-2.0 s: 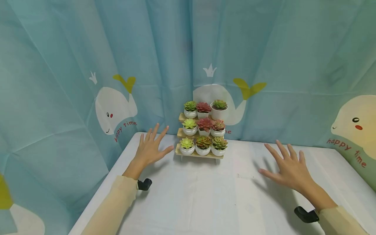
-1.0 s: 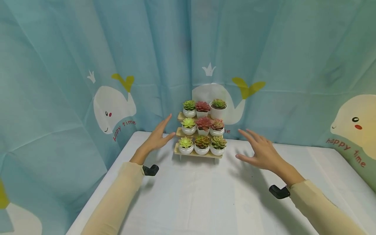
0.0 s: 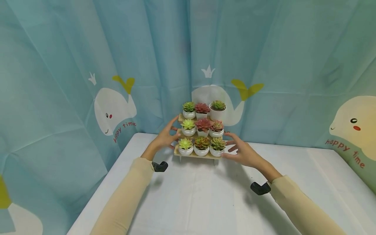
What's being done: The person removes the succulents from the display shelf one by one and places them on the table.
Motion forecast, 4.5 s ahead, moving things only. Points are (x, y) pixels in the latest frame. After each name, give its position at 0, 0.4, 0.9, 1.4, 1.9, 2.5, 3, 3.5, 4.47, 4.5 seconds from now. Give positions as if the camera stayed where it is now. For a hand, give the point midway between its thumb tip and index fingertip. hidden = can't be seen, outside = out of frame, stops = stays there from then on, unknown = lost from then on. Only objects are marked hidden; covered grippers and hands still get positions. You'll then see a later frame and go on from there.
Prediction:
green succulent in white pot: (217, 147) (217, 147) (217, 147) (218, 147) (217, 147) (221, 145) (229, 141) (234, 140) (247, 140) (247, 140)
right hand: (223, 144) (220, 145) (219, 146) (219, 148) (219, 149) (223, 147) (230, 142) (236, 141) (249, 142) (249, 142)

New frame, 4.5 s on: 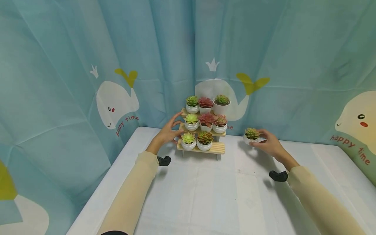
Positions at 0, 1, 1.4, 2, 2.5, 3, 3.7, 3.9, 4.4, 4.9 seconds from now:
right hand: (253, 137) (254, 141) (254, 141) (256, 140) (262, 136) (266, 130) (264, 125) (261, 125) (249, 127) (230, 134)

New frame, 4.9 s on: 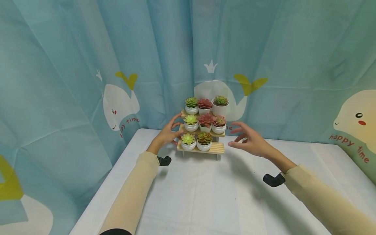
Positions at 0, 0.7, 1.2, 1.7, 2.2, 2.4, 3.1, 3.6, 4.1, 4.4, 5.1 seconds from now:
olive-brown succulent in white pot: (204, 142) (204, 142) (204, 142) (204, 141) (204, 141) (204, 141) (204, 141) (205, 141) (208, 141) (211, 142) (230, 145)
right hand: (229, 134) (214, 142) (208, 143) (207, 142) (206, 142) (206, 143) (206, 143) (207, 142) (210, 141) (214, 142) (232, 146)

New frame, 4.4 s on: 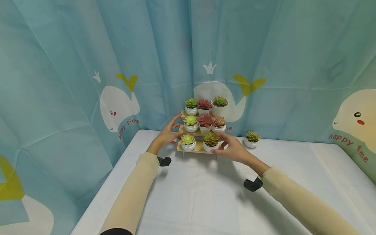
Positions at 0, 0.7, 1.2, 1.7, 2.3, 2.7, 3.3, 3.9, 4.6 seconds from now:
olive-brown succulent in white pot: (211, 142) (230, 145) (249, 142) (266, 137) (272, 136) (274, 139) (272, 142) stops
right hand: (213, 143) (232, 147) (251, 145) (268, 138) (276, 137) (277, 139) (276, 143) stops

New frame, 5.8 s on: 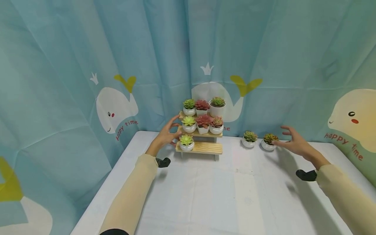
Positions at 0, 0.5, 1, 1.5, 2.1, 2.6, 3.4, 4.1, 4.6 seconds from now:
right hand: (278, 134) (275, 128) (266, 126) (251, 128) (232, 134) (217, 138) (200, 144) (193, 144) (190, 143)

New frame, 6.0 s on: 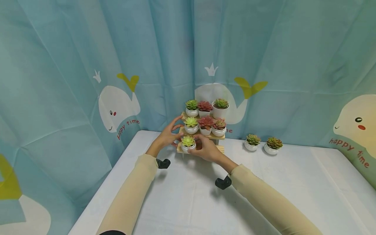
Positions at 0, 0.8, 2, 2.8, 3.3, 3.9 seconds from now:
lime-green succulent in white pot: (189, 144) (188, 144) (195, 147) (221, 150) (239, 147) (266, 143)
right hand: (190, 145) (190, 146) (197, 148) (222, 151) (242, 150) (268, 146)

